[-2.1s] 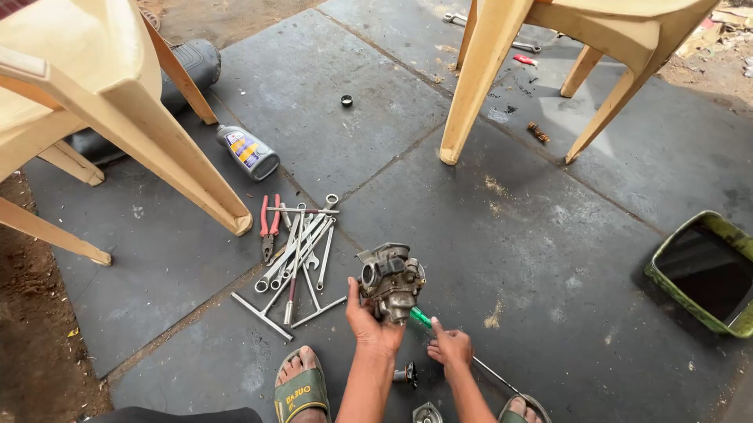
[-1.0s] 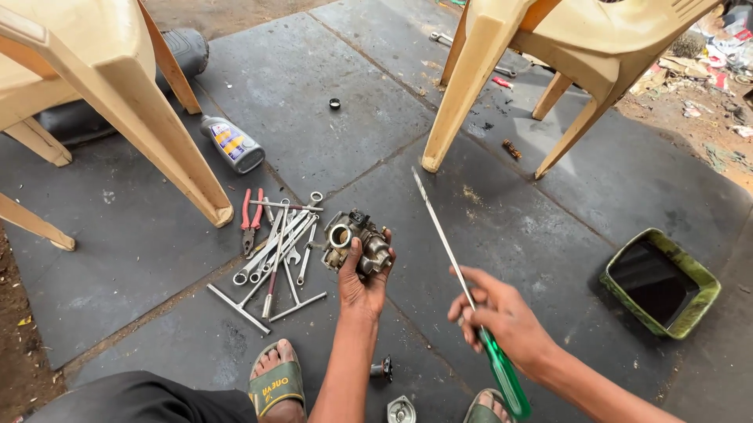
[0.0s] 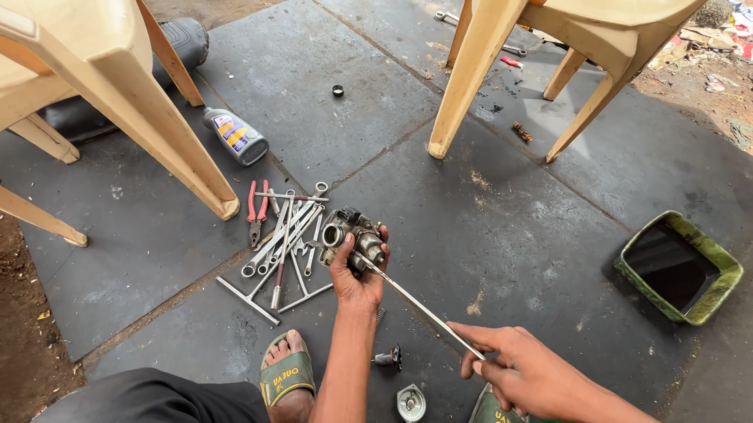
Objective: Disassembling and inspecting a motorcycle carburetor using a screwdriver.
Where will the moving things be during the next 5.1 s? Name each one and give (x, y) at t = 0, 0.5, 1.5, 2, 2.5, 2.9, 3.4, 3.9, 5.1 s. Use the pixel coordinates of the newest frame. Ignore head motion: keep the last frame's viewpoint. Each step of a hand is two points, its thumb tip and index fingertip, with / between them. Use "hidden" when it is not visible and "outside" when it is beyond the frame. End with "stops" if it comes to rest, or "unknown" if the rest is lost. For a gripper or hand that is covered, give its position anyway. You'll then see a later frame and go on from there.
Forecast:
metal carburetor: (352, 241) (351, 243) (350, 244) (352, 242) (348, 244) (356, 247) (396, 262) (398, 259) (381, 259)
long green-handled screwdriver: (453, 334) (458, 336) (465, 336) (460, 332) (467, 323) (466, 333) (463, 370) (464, 364) (437, 368)
left hand: (353, 236)/(352, 225) (351, 236)/(351, 228) (346, 236)/(352, 230) (350, 236)/(353, 230) (346, 238)/(351, 234) (358, 244)/(359, 235) (404, 262)/(405, 252) (406, 261)/(408, 249) (382, 264)/(399, 261)
right hand: (474, 366)/(443, 319) (509, 398)/(452, 323) (505, 391)/(470, 339) (505, 394)/(471, 342) (535, 366)/(516, 341) (512, 371)/(502, 349) (478, 389)/(483, 399) (475, 382)/(480, 396) (428, 348)/(426, 362)

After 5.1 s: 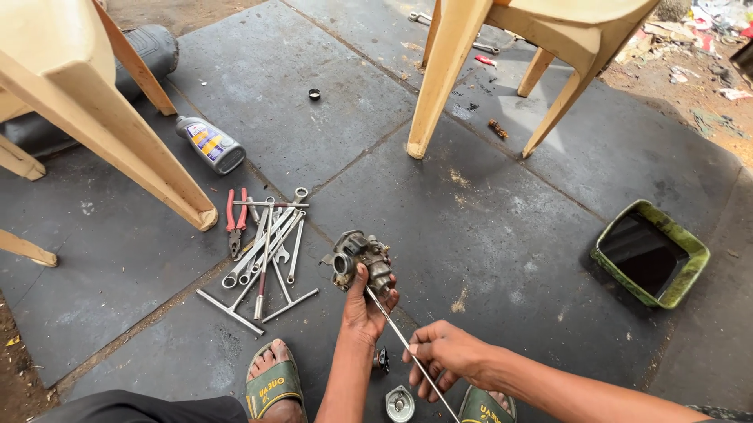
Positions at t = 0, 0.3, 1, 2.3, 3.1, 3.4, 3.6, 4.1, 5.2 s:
metal carburetor: (362, 262) (365, 261) (364, 250) (355, 249) (360, 248) (362, 249) (364, 249) (362, 248) (365, 255)
long green-handled screwdriver: (421, 368) (406, 366) (404, 364) (414, 360) (419, 348) (420, 346) (419, 347) (420, 347) (445, 328)
left hand: (363, 267)/(380, 263) (349, 272)/(375, 263) (350, 266)/(368, 244) (345, 257)/(358, 239) (356, 256)/(367, 239) (359, 257)/(371, 238) (361, 257)/(371, 240) (358, 257)/(368, 238) (356, 262)/(373, 243)
right hand: (412, 348)/(411, 362) (392, 341)/(393, 347) (385, 341)/(393, 343) (401, 349)/(407, 355) (403, 336)/(402, 341) (404, 341)/(415, 342) (400, 338)/(412, 340) (399, 333)/(412, 338) (415, 279)/(413, 292)

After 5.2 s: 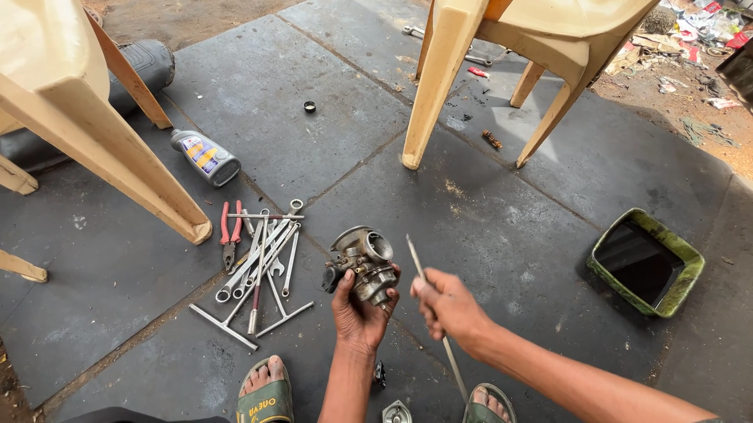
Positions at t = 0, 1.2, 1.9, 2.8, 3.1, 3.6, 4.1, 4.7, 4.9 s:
metal carburetor: (364, 266) (407, 283) (394, 282) (356, 266) (356, 264) (356, 262) (355, 263) (361, 261) (363, 259)
long green-handled screwdriver: (445, 338) (470, 314) (456, 321) (433, 377) (429, 374) (427, 371) (430, 369) (420, 367) (419, 365)
left hand: (354, 273)/(371, 253) (389, 282)/(407, 285) (388, 280)/(394, 273) (342, 273)/(355, 250) (342, 272)/(353, 249) (342, 272)/(354, 249) (342, 271)/(351, 249) (348, 271)/(360, 248) (351, 272)/(361, 248)
right hand: (414, 289)/(412, 303) (428, 282)/(427, 287) (403, 296)/(409, 297) (431, 379)/(437, 397) (425, 376)/(433, 394) (425, 373)/(433, 391) (429, 370)/(433, 388) (433, 377)/(427, 396) (432, 382)/(430, 390)

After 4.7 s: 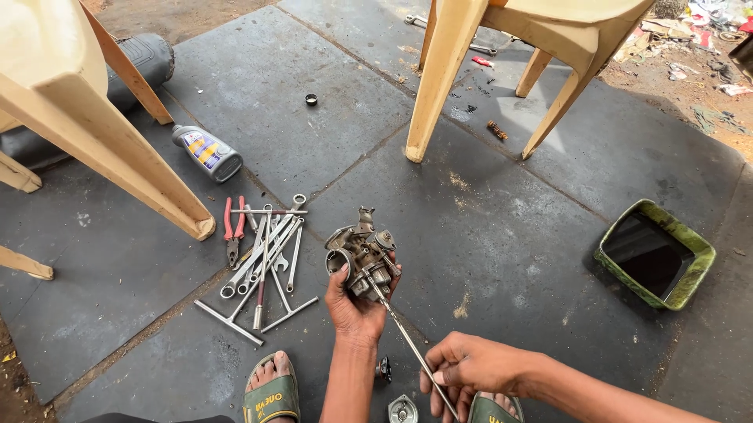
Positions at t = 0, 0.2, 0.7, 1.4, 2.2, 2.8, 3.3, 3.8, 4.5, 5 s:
metal carburetor: (362, 256) (364, 255) (366, 256) (364, 256) (362, 258) (363, 257) (367, 259) (376, 262) (387, 256) (389, 256)
long green-handled screwdriver: (422, 362) (422, 360) (421, 362) (425, 363) (424, 358) (416, 359) (410, 361) (419, 364) (432, 368) (443, 365)
left hand: (348, 267)/(361, 243) (352, 267)/(362, 243) (353, 267)/(366, 243) (352, 268)/(364, 245) (352, 268)/(362, 245) (352, 267)/(364, 245) (357, 269)/(367, 248) (362, 264)/(372, 251) (375, 265)/(380, 255) (376, 264)/(382, 255)
right hand: (435, 372)/(430, 391) (435, 377)/(433, 385) (434, 379)/(430, 388) (422, 366)/(424, 379) (415, 367)/(429, 372) (418, 363)/(413, 368) (403, 349)/(409, 357) (401, 347)/(418, 349) (411, 353)/(426, 357) (411, 348)/(429, 352)

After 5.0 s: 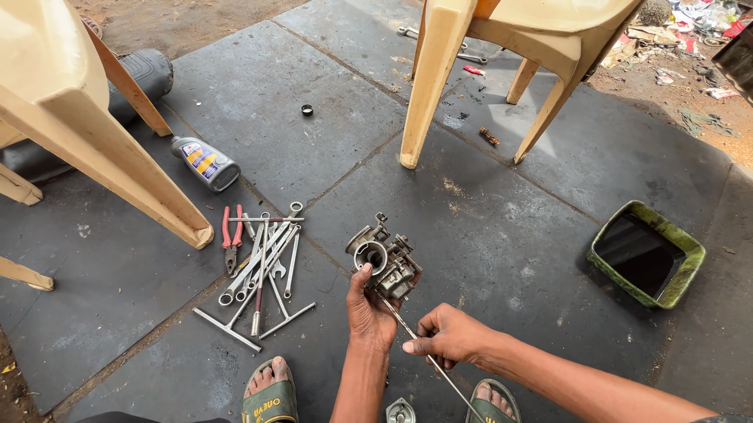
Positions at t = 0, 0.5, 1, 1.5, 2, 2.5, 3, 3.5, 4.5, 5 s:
metal carburetor: (384, 260) (383, 263) (380, 263) (378, 264) (373, 265) (399, 270) (406, 284) (368, 282) (344, 288) (346, 276)
long green-handled screwdriver: (438, 367) (431, 369) (437, 369) (436, 371) (433, 366) (456, 309) (468, 324) (468, 315) (428, 356) (417, 377)
left hand: (371, 268)/(377, 259) (370, 269)/(377, 259) (366, 270)/(375, 259) (366, 270)/(373, 260) (359, 270)/(369, 260) (358, 266)/(373, 248) (381, 268)/(406, 276) (353, 280)/(361, 268) (340, 280)/(331, 267) (341, 277)/(326, 268)
right hand: (406, 350)/(424, 354) (410, 347)/(412, 351) (415, 354)/(418, 361) (415, 348)/(415, 358) (407, 352)/(416, 355) (418, 267)/(419, 272) (438, 266)/(450, 298) (421, 276)/(435, 287) (421, 355)/(425, 365) (412, 385)/(411, 395)

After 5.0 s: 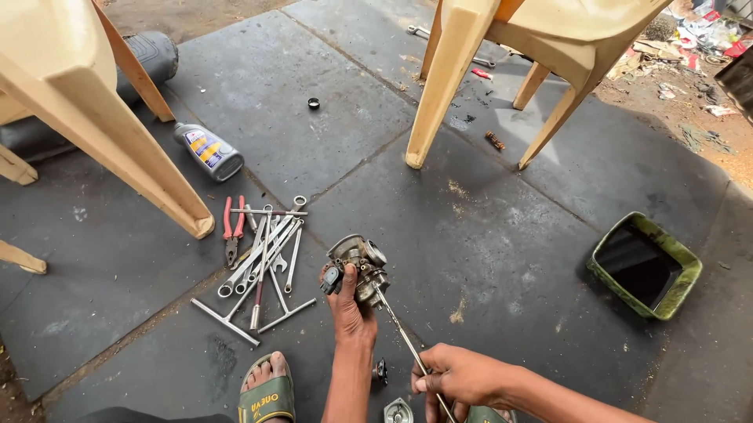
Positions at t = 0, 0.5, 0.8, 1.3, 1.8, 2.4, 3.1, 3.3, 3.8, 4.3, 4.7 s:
metal carburetor: (356, 269) (360, 268) (361, 269) (361, 268) (362, 268) (361, 269) (365, 267) (367, 268) (372, 268) (375, 267) (384, 268)
long green-handled screwdriver: (425, 372) (429, 372) (427, 366) (428, 366) (426, 365) (434, 365) (434, 369) (432, 366) (445, 369) (445, 374) (451, 376)
left hand: (353, 270)/(335, 260) (359, 269)/(334, 260) (361, 268)/(335, 260) (363, 270)/(336, 261) (364, 269)/(336, 261) (362, 269)/(336, 261) (358, 269)/(351, 259) (361, 275)/(352, 258) (369, 276)/(355, 254) (372, 273)/(344, 252) (381, 272)/(350, 253)
right hand: (420, 381)/(418, 391) (424, 379)/(423, 389) (425, 378)/(425, 387) (435, 383)/(432, 387) (431, 380)/(431, 379) (428, 376)/(427, 377) (432, 362)/(426, 374) (428, 369)/(431, 373) (421, 361)/(443, 372) (417, 356)/(446, 384) (420, 356)/(447, 381)

